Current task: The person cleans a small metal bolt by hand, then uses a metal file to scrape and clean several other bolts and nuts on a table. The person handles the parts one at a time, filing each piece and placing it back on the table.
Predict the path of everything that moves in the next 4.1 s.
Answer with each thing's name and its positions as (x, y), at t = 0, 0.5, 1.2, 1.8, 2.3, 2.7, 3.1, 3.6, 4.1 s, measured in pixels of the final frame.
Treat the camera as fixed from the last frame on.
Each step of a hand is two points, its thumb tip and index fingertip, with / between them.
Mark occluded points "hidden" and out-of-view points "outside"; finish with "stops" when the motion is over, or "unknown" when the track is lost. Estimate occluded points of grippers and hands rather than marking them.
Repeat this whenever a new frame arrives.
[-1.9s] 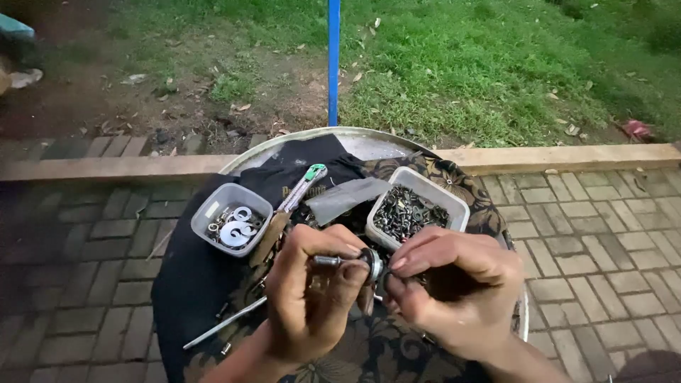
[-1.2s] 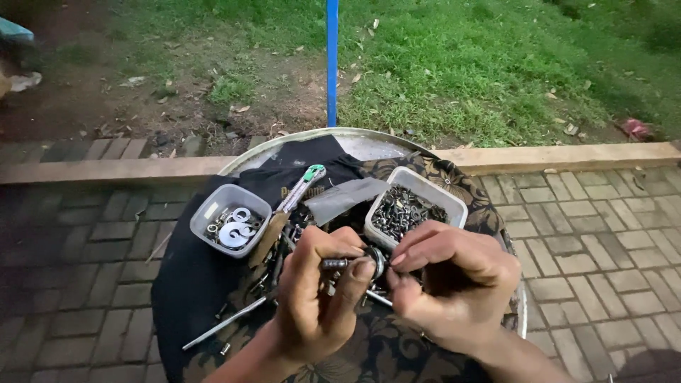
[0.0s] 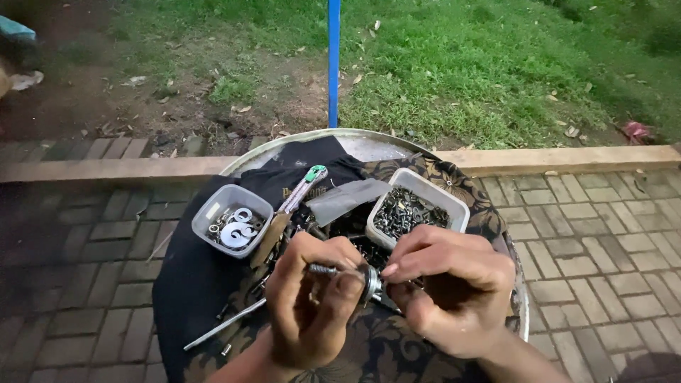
short bolt with washer: (349, 278) (352, 269) (358, 273) (343, 263) (350, 263) (352, 264) (351, 263) (344, 260) (344, 267)
left hand: (354, 281)/(349, 275) (360, 269)/(349, 273) (371, 270)/(354, 277) (353, 259)/(342, 271) (358, 264)/(314, 219) (364, 258)/(351, 267) (362, 257)/(346, 259) (353, 258)/(341, 264) (357, 264)/(341, 268)
right hand: (411, 283)/(390, 276) (392, 284)/(399, 283) (388, 285)/(416, 283) (387, 267)/(393, 260) (394, 272)/(390, 269) (392, 267)/(393, 268) (389, 272)/(390, 274) (374, 275)/(383, 278) (369, 276)/(375, 282)

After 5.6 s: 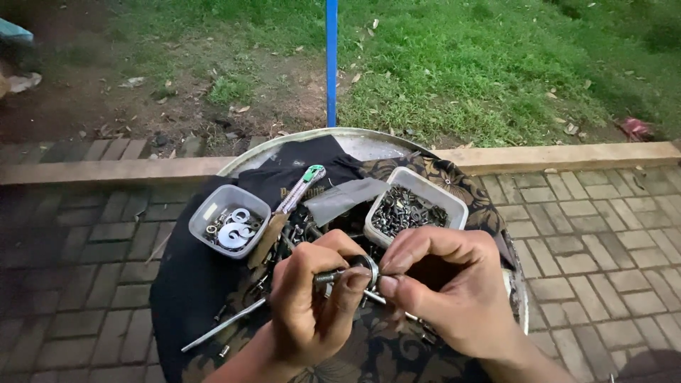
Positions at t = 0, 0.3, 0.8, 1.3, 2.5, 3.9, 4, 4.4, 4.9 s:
right hand: (381, 283)/(396, 279) (382, 278)/(398, 280) (374, 283)/(391, 279) (380, 269)/(391, 267) (388, 287)/(393, 272) (388, 279)/(394, 276) (393, 285)/(391, 283) (386, 306)/(385, 296) (382, 314)/(381, 295)

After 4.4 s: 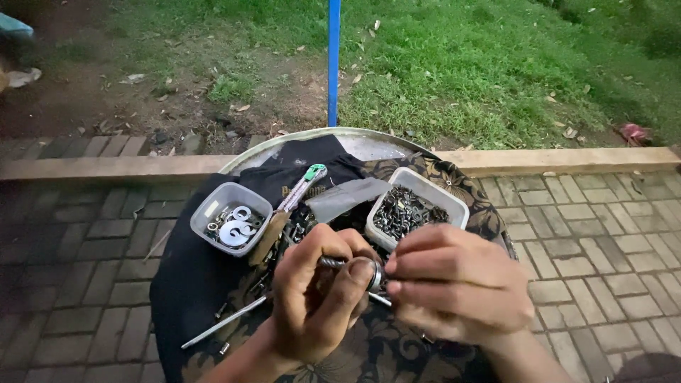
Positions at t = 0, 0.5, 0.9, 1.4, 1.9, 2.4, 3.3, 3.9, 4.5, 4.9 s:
short bolt with washer: (351, 268) (350, 265) (344, 250) (338, 258) (331, 262) (328, 273) (330, 290) (333, 292) (334, 286) (330, 278)
small dark sandpaper scrap: hidden hidden hidden (362, 238) (370, 256) hidden hidden hidden hidden hidden
left hand: (361, 266)/(352, 276) (363, 263)/(354, 274) (357, 244)/(344, 258) (356, 249)/(334, 276) (346, 237)/(319, 281) (333, 245)/(307, 279) (343, 262)/(311, 292) (346, 261)/(312, 294) (343, 254)/(314, 289) (341, 248)/(312, 286)
right hand: (392, 303)/(391, 294) (388, 311)/(386, 293) (383, 263)/(380, 261) (373, 245)/(372, 242) (376, 264)/(385, 251) (370, 286)/(372, 279) (367, 298)/(394, 289) (367, 296)/(396, 292) (362, 302)/(389, 294) (368, 295)/(392, 289)

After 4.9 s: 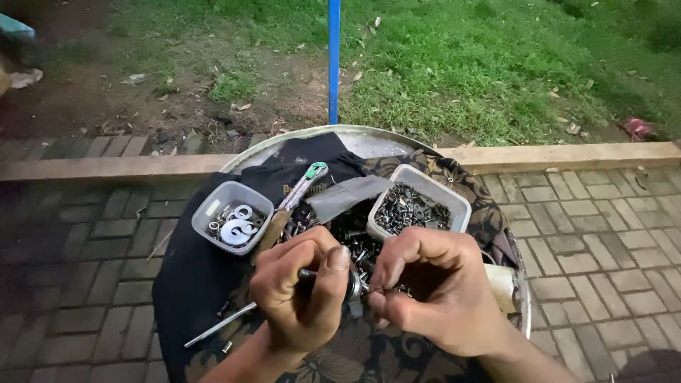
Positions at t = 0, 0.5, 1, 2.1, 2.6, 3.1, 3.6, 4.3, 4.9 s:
short bolt with washer: (330, 279) (320, 266) (320, 258) hidden (335, 369) (343, 366) stops
small dark sandpaper scrap: hidden hidden hidden hidden (372, 324) (356, 365) (354, 364) (358, 360) (361, 356)
left hand: (340, 249)/(312, 287) (327, 237)/(311, 281) (325, 231)/(314, 269) (347, 358)/(335, 364) (346, 380)/(344, 359) (347, 377)/(345, 358) (346, 374)/(346, 356) (348, 374)/(346, 360) (350, 379)/(354, 354)
right hand: (369, 295)/(392, 289) (371, 282)/(373, 274) (365, 276)/(377, 282) (375, 335)/(368, 323) (371, 336)/(369, 330) (354, 365)/(358, 368) (352, 367)/(353, 370) (353, 363)/(355, 365) (360, 358)/(359, 356)

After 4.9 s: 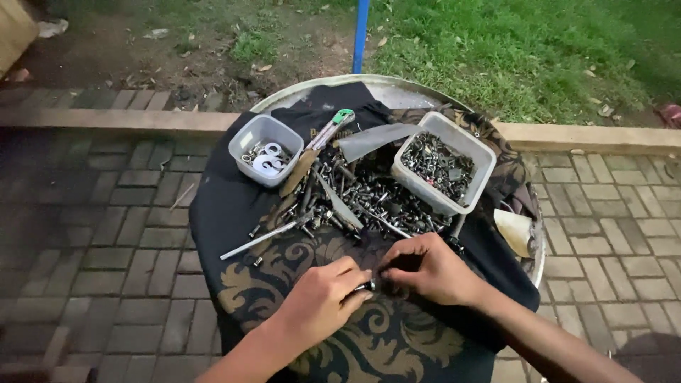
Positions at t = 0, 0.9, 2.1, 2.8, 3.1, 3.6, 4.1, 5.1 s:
short bolt with washer: (363, 286) (364, 283) (359, 250) hidden hidden hidden hidden (323, 239)
thin silver metal file: (390, 227) (390, 227) (390, 227) (390, 227) (390, 227) (390, 227) (391, 234) (422, 297)
long dark bolt: (458, 226) (458, 226) (458, 226) (420, 235) (404, 238) (378, 245) (374, 259) (379, 262)
left hand: (368, 295)/(373, 275) (368, 294)/(371, 276) (359, 266)/(367, 244) (372, 225)/(373, 223) (370, 241)/(383, 217) (356, 264)/(356, 247) (346, 275)/(340, 268) (353, 291)/(341, 284)
right hand: (379, 275)/(379, 274) (378, 278)/(386, 280) (377, 289)/(384, 292) (460, 225)/(468, 231) (421, 258)/(420, 253) (420, 236)/(420, 229) (414, 256)/(415, 245) (396, 292)/(389, 284)

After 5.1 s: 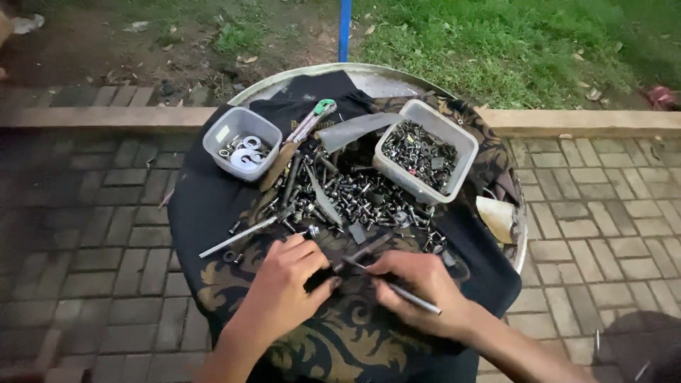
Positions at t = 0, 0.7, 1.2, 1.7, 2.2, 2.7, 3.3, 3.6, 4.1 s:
thin silver metal file: (396, 288) (405, 268) (400, 271) (406, 246) (390, 244) stops
long dark bolt: (362, 253) (355, 251) (354, 252) (348, 246) (345, 249) (354, 248) (342, 255) (336, 259) (346, 244)
left hand: (335, 283)/(321, 277) (335, 286)/(324, 280) (335, 287)/(324, 280) (328, 270)/(317, 263) (318, 251)/(327, 251) (324, 261)/(319, 250) (332, 280)/(323, 270) stops
right hand: (374, 283)/(368, 276) (387, 261)/(384, 258) (379, 264)/(374, 258) (399, 278)/(393, 218) (351, 213)/(345, 185) (362, 200)/(369, 195) (354, 278)/(339, 260) (360, 289)/(339, 248) (341, 327)/(325, 269)

